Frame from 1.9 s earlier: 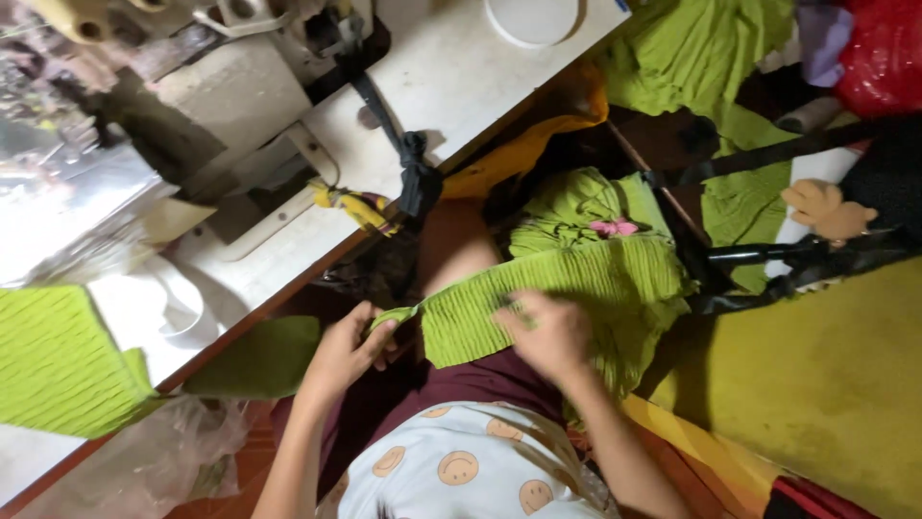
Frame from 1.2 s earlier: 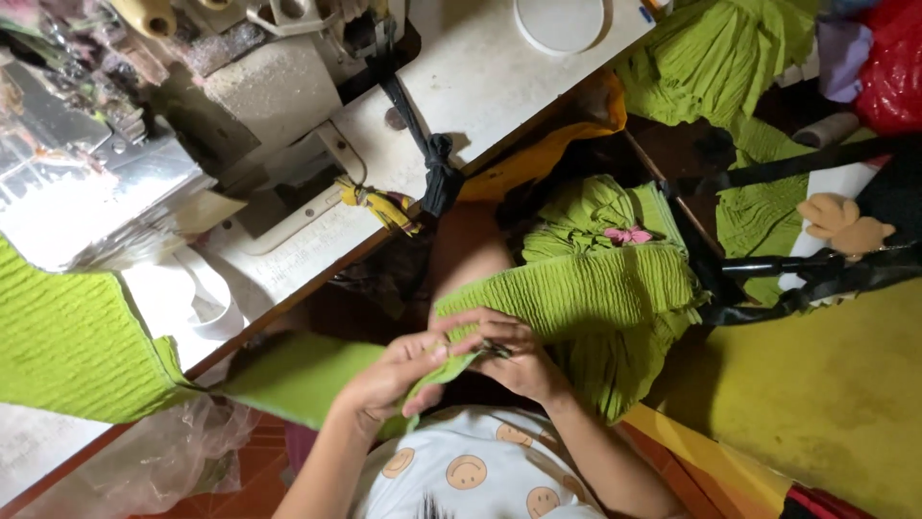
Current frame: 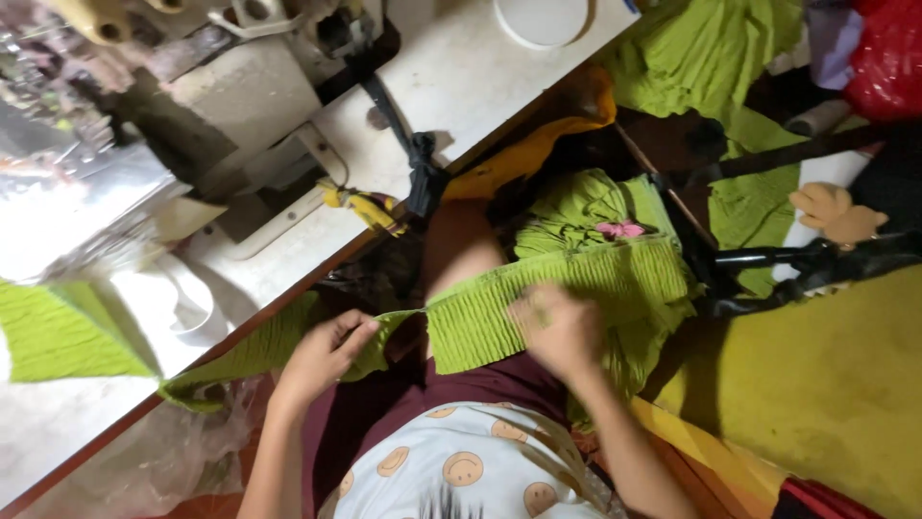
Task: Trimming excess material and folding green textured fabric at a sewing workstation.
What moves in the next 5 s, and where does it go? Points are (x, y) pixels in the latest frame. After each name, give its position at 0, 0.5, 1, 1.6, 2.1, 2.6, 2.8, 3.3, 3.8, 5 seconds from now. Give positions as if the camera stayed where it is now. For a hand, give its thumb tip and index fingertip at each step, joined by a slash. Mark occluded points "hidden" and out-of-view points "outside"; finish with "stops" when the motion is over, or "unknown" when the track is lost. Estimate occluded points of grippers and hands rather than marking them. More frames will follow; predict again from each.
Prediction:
green-handled thread snips: (530, 306) (456, 319) (699, 320) (664, 253) (433, 329) (433, 350) (429, 352) (415, 364) (464, 344) hidden
white elastic band: (187, 300) (187, 300) (187, 300) (187, 300) (187, 300) (317, 310) (308, 317) (548, 257) (700, 175) (700, 175)
green ribbed fabric strip: (267, 353) (271, 355) (496, 380) (536, 302) (560, 295) (560, 295) (560, 295) (560, 295) (560, 295) hidden
green ribbed fabric strip: (69, 334) (69, 334) (129, 371) (205, 336) (210, 330) (312, 376) (289, 369) (229, 358) (266, 362) (557, 295)
left hand: (372, 330)/(378, 337) (384, 346)/(394, 354) (342, 423)/(326, 426) (419, 320)/(413, 320) (399, 332)/(404, 314) (236, 362)/(290, 293) (245, 351)/(230, 348) (573, 219)/(583, 218) (542, 290)/(559, 259) (367, 334)/(374, 341)
right hand: (513, 304)/(523, 299) (443, 328)/(454, 309) (662, 323)/(665, 313) (643, 242)/(667, 239) (429, 342)/(444, 329) (411, 374)/(415, 366) (405, 377)/(409, 369) (402, 393)/(403, 381) (440, 352)/(433, 334) (522, 311)/(528, 306)

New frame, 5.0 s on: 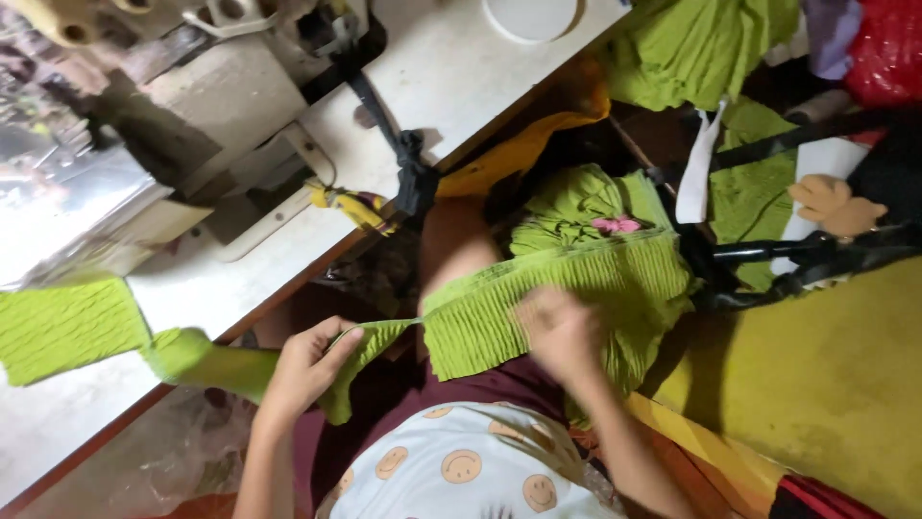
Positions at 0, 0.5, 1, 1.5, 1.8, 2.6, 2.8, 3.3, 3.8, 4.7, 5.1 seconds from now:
green-handled thread snips: hidden (459, 338) (740, 330) (555, 334) (453, 337) (787, 355) (884, 348) (697, 249) (437, 328) (821, 333) (704, 259)
green ribbed fabric strip: (252, 371) (254, 375) (527, 388) (541, 302) (551, 297) (551, 297) (551, 297) hidden hidden hidden hidden
green ribbed fabric strip: (69, 327) (69, 327) (152, 366) (241, 366) (241, 372) (525, 392) (605, 369) (543, 306) (548, 300) (548, 300) hidden
green ribbed fabric strip: hidden hidden hidden (114, 349) (92, 340) (147, 367) (167, 399) (223, 373) (213, 376) (597, 383) (548, 308)
green ribbed fabric strip: hidden hidden hidden hidden hidden hidden hidden hidden hidden (164, 413) (218, 378)
left hand: (360, 334)/(366, 341) (376, 360)/(391, 362) (351, 456)/(354, 443) (395, 333)/(393, 336) (398, 337)/(395, 339) (340, 437)/(331, 434) (359, 447)/(342, 454) (373, 332)/(375, 350) (389, 342)/(391, 352) (378, 437)/(369, 451) (386, 326)/(385, 338)
right hand: (517, 309)/(523, 305) (439, 355)/(437, 326) (701, 318)/(718, 341) (629, 254)/(634, 256) (445, 355)/(465, 347) (744, 354)/(761, 357) (841, 341)/(842, 314) (669, 242)/(702, 244) (428, 346)/(448, 331) (784, 330)/(800, 362) (683, 250)/(709, 256)

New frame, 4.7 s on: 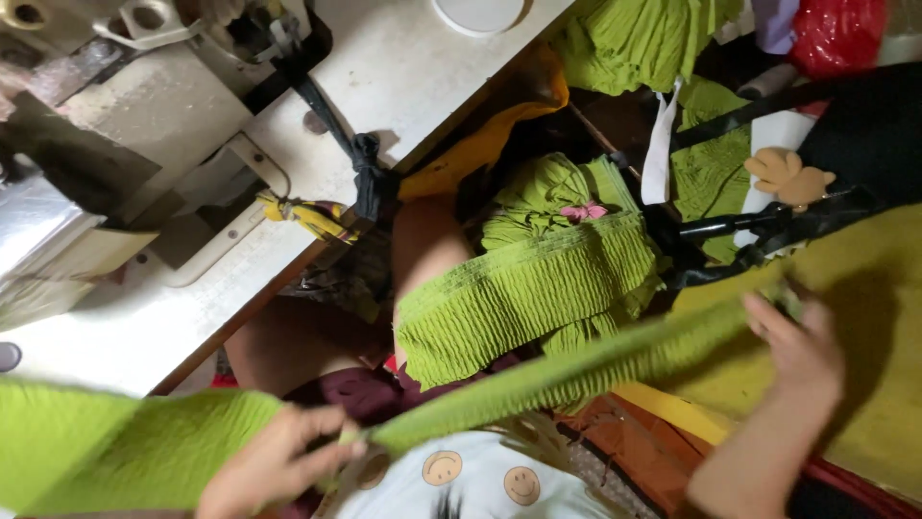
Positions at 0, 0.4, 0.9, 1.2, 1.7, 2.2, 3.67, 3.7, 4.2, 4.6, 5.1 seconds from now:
green-handled thread snips: (787, 298) (673, 237) (416, 331) (453, 358) (797, 291) hidden (725, 256) (711, 248) (437, 327) (424, 324) (442, 351)
green ribbed fabric strip: (576, 372) (525, 300) (528, 292) (528, 292) (528, 292) hidden hidden hidden hidden hidden hidden
green ribbed fabric strip: (130, 450) (189, 405) (195, 411) (214, 395) (559, 358) (512, 292) hidden hidden hidden hidden hidden
green ribbed fabric strip: hidden hidden hidden hidden (130, 392) (178, 400) (546, 308) (542, 299) (519, 288) stops
green ribbed fabric strip: hidden hidden hidden hidden hidden hidden (100, 418) (111, 414) (159, 395) (152, 400) (185, 406)
left hand: (364, 448)/(356, 462) (364, 333)/(364, 345) (376, 342)/(380, 351) (419, 372)/(403, 396) (336, 446)/(337, 437) (368, 364)/(334, 394) (338, 384)/(328, 401) (345, 365)/(338, 382) (373, 347)/(372, 348) (368, 353)/(369, 353) (399, 371)/(401, 379)
right hand: (752, 299)/(769, 329) (652, 230)/(678, 233) (412, 348)/(438, 340) (439, 400)/(412, 339) (759, 282)/(781, 293) (579, 259)/(578, 261) (692, 248)/(706, 248) (680, 239)/(697, 237) (430, 347)/(441, 327) (421, 341)/(435, 329) (421, 389)/(403, 344)

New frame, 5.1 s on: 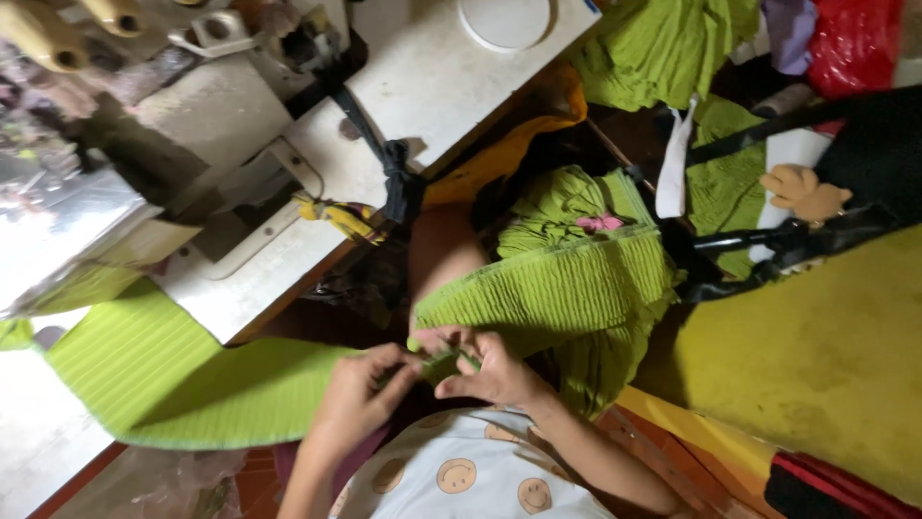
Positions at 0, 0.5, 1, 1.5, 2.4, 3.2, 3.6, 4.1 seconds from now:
green-handled thread snips: (461, 353) (802, 314) (613, 319) (445, 323) (583, 344) (473, 329) (432, 324) (581, 339)
green ribbed fabric strip: (223, 389) (578, 389) (531, 303) (541, 293) (541, 293) hidden hidden hidden
green ribbed fabric strip: hidden (137, 381) (197, 375) (188, 379) (273, 368) (539, 296) stops
green ribbed fabric strip: hidden hidden hidden hidden hidden (211, 374) (213, 384) (370, 388)
left hand: (417, 371)/(420, 379) (345, 470)/(333, 482) (378, 329)/(383, 338) (384, 338)/(389, 348) (408, 419)/(401, 395) (389, 337)/(390, 343) (397, 344)/(399, 348) (397, 410)/(384, 389)
right hand: (439, 389)/(423, 345) (766, 306)/(774, 319) (579, 263)/(591, 267) (446, 332)/(453, 327) (552, 362)/(554, 352) (542, 274)/(554, 265) (431, 341)/(443, 328) (548, 349)/(547, 344)

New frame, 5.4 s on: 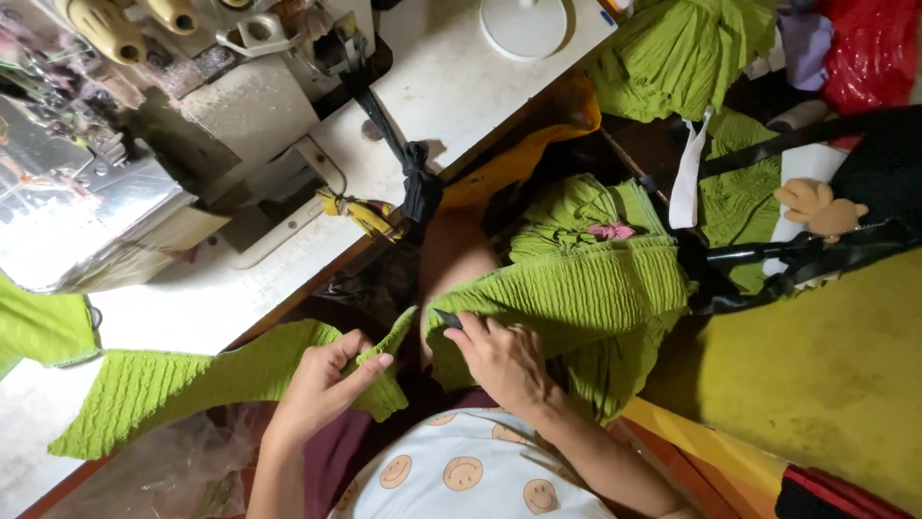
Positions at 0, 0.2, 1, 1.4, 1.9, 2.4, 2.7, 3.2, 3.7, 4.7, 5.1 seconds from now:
green-handled thread snips: (449, 320) (470, 346) (753, 275) (627, 295) (453, 323) (448, 338) (480, 355) hidden hidden (482, 342) (702, 340)
green ribbed fabric strip: (216, 378) (222, 374) (582, 320) (552, 298) (552, 298) (552, 298) (552, 298) (552, 298) hidden hidden hidden
green ribbed fabric strip: (40, 324) (40, 324) (231, 392) (279, 369) (297, 366) (302, 365) (313, 365) (539, 362) (558, 305) (553, 295) (553, 295)
green ribbed fabric strip: hidden hidden hidden (90, 362) (90, 362) (90, 362) (90, 362) (154, 380) (181, 380) (242, 369) (489, 387)
left hand: (388, 359)/(355, 379) (403, 394)/(388, 400) (374, 357)/(354, 375) (397, 341)/(396, 341) (397, 345)/(401, 349) (404, 345)/(404, 356) (411, 355)/(412, 361) (404, 457)/(420, 441) (376, 351)/(370, 366) (393, 375)/(396, 387) (377, 417)/(374, 403)
right hand: (447, 331)/(456, 317) (452, 370)/(441, 316) (728, 263)/(735, 263) (518, 317)/(529, 312) (446, 346)/(458, 327) (439, 345)/(452, 337) (445, 384)/(456, 320) (726, 307)/(756, 303) (709, 248)/(720, 247) (470, 366)/(456, 311) (648, 343)/(682, 345)

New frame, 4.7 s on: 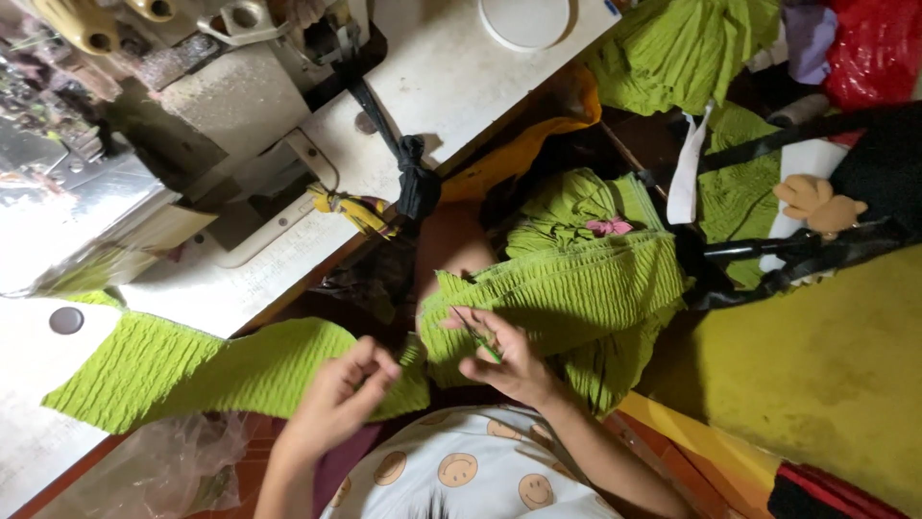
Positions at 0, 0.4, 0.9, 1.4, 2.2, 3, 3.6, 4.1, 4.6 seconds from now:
green-handled thread snips: (480, 340) (702, 338) (717, 263) (451, 342) (793, 378) (497, 323) (468, 362) (851, 346) (691, 243)
green ribbed fabric strip: (230, 372) (488, 389) (558, 310) (550, 305) (550, 305) hidden hidden hidden hidden
green ribbed fabric strip: hidden (96, 322) (175, 375) (176, 372) (521, 431) (548, 304) (548, 304) (548, 304) hidden
green ribbed fabric strip: hidden hidden hidden hidden (118, 375) (259, 358) (287, 349) (585, 385) (542, 307)
green ribbed fabric strip: hidden hidden hidden hidden hidden (74, 364) (74, 364) (122, 386) (168, 369)
left hand: (389, 374)/(391, 387) (372, 418)/(369, 403) (389, 346)/(382, 362) (395, 346)/(392, 345) (308, 466)/(308, 438) (396, 345)/(389, 337) (428, 378)/(422, 372) (339, 451)/(326, 449) (389, 338)/(383, 331)
right hand: (468, 365)/(453, 308) (648, 340)/(682, 342) (698, 252)/(701, 247) (445, 355)/(454, 334) (743, 374)/(766, 354) (487, 326)/(496, 307) (440, 381)/(435, 353) (791, 321)/(812, 332) (665, 236)/(691, 238)

